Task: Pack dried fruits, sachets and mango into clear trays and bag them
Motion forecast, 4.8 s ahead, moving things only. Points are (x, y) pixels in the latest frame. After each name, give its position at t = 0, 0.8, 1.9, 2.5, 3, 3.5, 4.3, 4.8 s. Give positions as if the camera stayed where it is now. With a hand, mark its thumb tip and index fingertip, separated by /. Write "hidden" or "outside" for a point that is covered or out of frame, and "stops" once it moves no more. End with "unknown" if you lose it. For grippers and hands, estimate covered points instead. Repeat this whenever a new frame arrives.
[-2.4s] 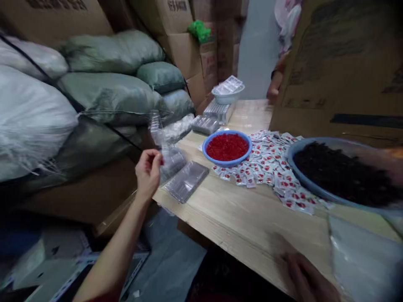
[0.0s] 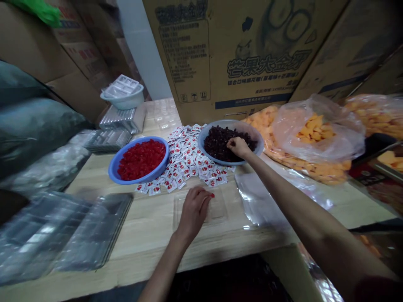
dark dried fruit piece: hidden (213, 184) (214, 196) stops
left hand: (210, 198)/(214, 197) (195, 202)/(198, 201) (140, 164)/(137, 166) (209, 203)/(211, 205) (166, 184)/(168, 180) (143, 169)/(142, 168) (215, 212)/(218, 215) (211, 216)/(216, 218)
right hand: (229, 147)/(227, 147) (220, 180)/(217, 181) (233, 154)/(229, 153) (217, 204)/(213, 204) (246, 173)/(241, 171) (228, 168)/(224, 166) (230, 233)/(221, 228) (226, 224)/(217, 219)

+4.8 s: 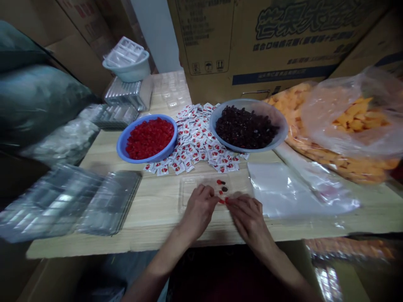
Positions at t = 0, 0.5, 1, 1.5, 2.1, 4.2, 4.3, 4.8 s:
orange mango piece: hidden hidden hidden hidden hidden (389, 122) (399, 115) (244, 180)
orange mango piece: hidden hidden hidden hidden hidden outside outside (250, 164)
left hand: (220, 204)/(224, 206) (192, 159)/(192, 155) (204, 183)/(203, 180) (204, 187)/(207, 185) (200, 195)/(203, 195) (205, 194)/(204, 186) (205, 193)/(204, 185) (235, 189)/(232, 181)
right hand: (234, 213)/(225, 207) (240, 184)/(234, 180) (228, 190)/(223, 187) (215, 157)/(209, 152) (210, 203)/(206, 201) (398, 109)/outside outside (253, 174)/(249, 164)

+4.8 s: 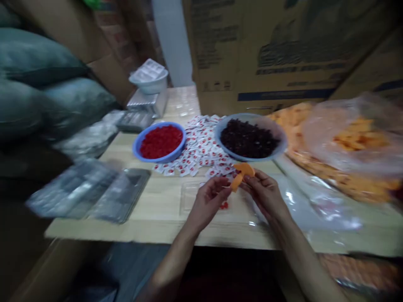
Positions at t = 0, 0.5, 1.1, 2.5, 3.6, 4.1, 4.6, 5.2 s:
clear plastic tray lid: hidden hidden hidden (120, 193) (169, 201) (170, 208) (120, 199) (91, 183)
orange mango piece: (237, 181) (190, 191) (181, 195) (186, 200) stops
orange mango piece: (245, 169) (203, 192) (186, 208) stops
left hand: (230, 190)/(228, 183) (185, 194)/(192, 189) (180, 199)/(184, 190) (134, 192)/(135, 195) (177, 220)/(181, 222) (180, 219)/(183, 222) (144, 194)/(145, 196) (79, 211)/(88, 211)
right hand: (246, 177)/(244, 170) (206, 196)/(202, 188) (193, 207)/(182, 200) (225, 210)/(225, 199) (186, 194)/(173, 186) (182, 201)/(168, 198) (143, 186)/(134, 188) (141, 197)/(140, 194)

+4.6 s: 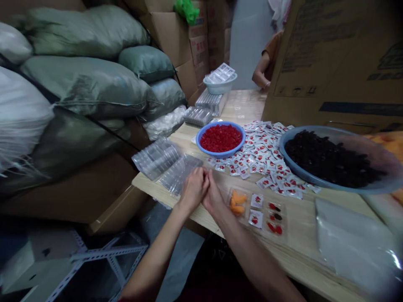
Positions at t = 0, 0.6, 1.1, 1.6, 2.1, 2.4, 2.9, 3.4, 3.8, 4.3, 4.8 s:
clear compartment tray: (256, 211) (256, 211) (256, 211) (256, 200) (264, 232) (272, 244) (246, 210) (246, 211) (246, 208) (250, 211) (277, 216)
clear plastic tray lid: (191, 174) (188, 154) (259, 206) (257, 198) (266, 229) (278, 242) (251, 209) (250, 210) (251, 207) (255, 209) (282, 216)
white sachet with red print: (257, 200) (257, 200) (257, 200) (258, 190) (267, 218) (275, 228) (249, 197) (248, 199) (249, 196) (253, 198) (278, 203)
white sachet with red print: (256, 219) (256, 219) (256, 219) (255, 207) (264, 244) (276, 260) (253, 221) (253, 223) (253, 219) (258, 222) (285, 230)
orange mango piece: (239, 198) (239, 198) (239, 198) (242, 187) (246, 213) (252, 227) (232, 205) (231, 207) (232, 204) (236, 206) (259, 211)
orange mango piece: (237, 208) (237, 208) (237, 208) (240, 197) (242, 226) (251, 246) (233, 221) (232, 224) (234, 220) (237, 223) (261, 229)
red dried fruit piece: (272, 206) (272, 206) (272, 206) (272, 195) (285, 224) (291, 230) (262, 194) (260, 195) (261, 191) (265, 193) (293, 200)
dark dried fruit piece: (277, 209) (277, 209) (277, 209) hidden hidden hidden (265, 194) (264, 194) (263, 191) (268, 192) (296, 201)
dark dried fruit piece: (278, 216) (278, 216) (278, 216) hidden hidden hidden (270, 202) (270, 203) (269, 198) (274, 201) (304, 210)
red dried fruit piece: (272, 217) (272, 217) hidden hidden hidden hidden (265, 207) (265, 207) (265, 203) (270, 205) hidden
red dried fruit piece: (271, 226) (271, 226) (271, 226) (269, 214) (285, 254) (298, 264) (270, 217) (270, 218) (270, 212) (275, 216) (307, 227)
red dried fruit piece: (278, 230) (278, 230) (283, 238) (288, 247) (294, 257) (310, 267) (276, 216) (276, 216) (276, 211) (282, 215) (316, 227)
left hand: (208, 177)/(208, 179) (180, 171)/(182, 174) (234, 196)/(230, 186) (236, 183)/(235, 182) (242, 210)/(241, 203) (258, 230)/(256, 222) (240, 208)/(238, 200) (238, 211)/(237, 202) (239, 207)/(238, 200) (242, 208)/(242, 202) (266, 213)/(264, 207)
right hand: (209, 170)/(200, 169) (213, 179)/(207, 176) (282, 224)/(292, 211) (280, 202)/(286, 196) (297, 232)/(299, 217) (323, 245)/(324, 226) (351, 254)/(354, 257) (358, 258)/(353, 261) (364, 245)/(369, 266) (369, 264)/(365, 271) (354, 251)/(364, 267)

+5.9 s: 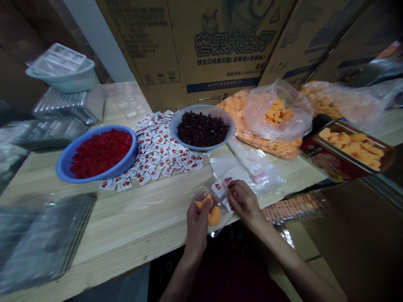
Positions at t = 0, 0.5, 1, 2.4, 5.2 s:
clear compartment tray: (224, 198) (232, 193) (236, 189) (389, 253) hidden
clear plastic tray lid: (224, 197) (232, 192) (236, 188) (389, 251) hidden
clear plastic packaging bag: (234, 181) (239, 180) (243, 183) (384, 251) hidden
white sachet with red print: (219, 188) (227, 182) (233, 179) hidden hidden
white sachet with red print: (229, 205) (240, 200) (244, 192) hidden hidden
orange mango piece: (205, 202) (213, 195) (220, 191) hidden hidden
orange mango piece: (215, 216) (222, 210) (227, 204) hidden hidden
left hand: (210, 200)/(208, 196) (219, 193)/(218, 191) (215, 192)/(220, 187) (224, 210)/(221, 208) outside
right hand: (232, 192)/(230, 196) (261, 190)/(257, 192) (242, 203)/(239, 208) outside (179, 241)/(173, 230)

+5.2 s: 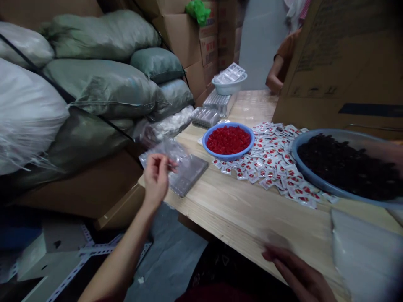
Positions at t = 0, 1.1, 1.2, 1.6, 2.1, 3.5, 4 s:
clear compartment tray: (161, 147) (263, 217) stops
red dried fruit piece: hidden hidden hidden hidden (224, 140) (286, 213) (286, 213)
dark dried fruit piece: hidden hidden hidden hidden (321, 175) (284, 215) (284, 215)
left hand: (168, 162)/(169, 163) (225, 150)/(224, 148) (225, 151)/(224, 150) (225, 142)/(222, 144) (226, 140)/(226, 138) (229, 148)/(226, 148) (229, 139)/(224, 141)
right hand: (274, 258)/(263, 239) (335, 232)/(330, 223) (362, 214)/(356, 207) (325, 173)/(322, 169) (324, 176)/(324, 176) (365, 181)/(356, 181) (353, 180)/(346, 177)

